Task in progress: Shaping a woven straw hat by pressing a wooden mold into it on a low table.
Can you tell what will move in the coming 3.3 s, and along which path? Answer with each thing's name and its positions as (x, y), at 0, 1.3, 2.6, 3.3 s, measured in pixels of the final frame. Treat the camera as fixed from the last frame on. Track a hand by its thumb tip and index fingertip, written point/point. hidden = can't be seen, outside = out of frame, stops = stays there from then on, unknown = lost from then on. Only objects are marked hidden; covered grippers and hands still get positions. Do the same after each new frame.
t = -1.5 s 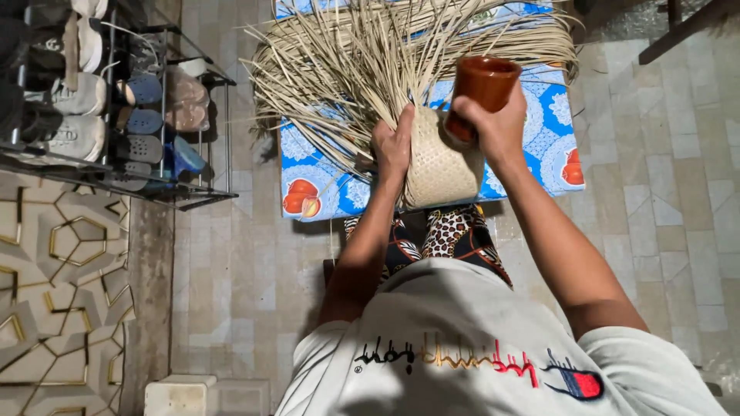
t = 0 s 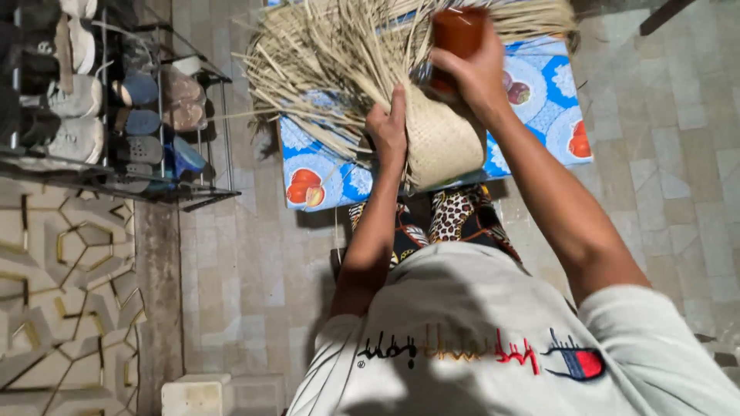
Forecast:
brown cylindrical mold: (456, 49) (458, 45) (528, 70) (528, 70)
left hand: (397, 85)/(394, 113) (410, 82)/(405, 117) (377, 200)/(387, 191) (370, 167)/(376, 159)
right hand: (434, 54)/(460, 17) (434, 49)/(455, 22) (536, 120)/(537, 104) (496, 92)/(480, 71)

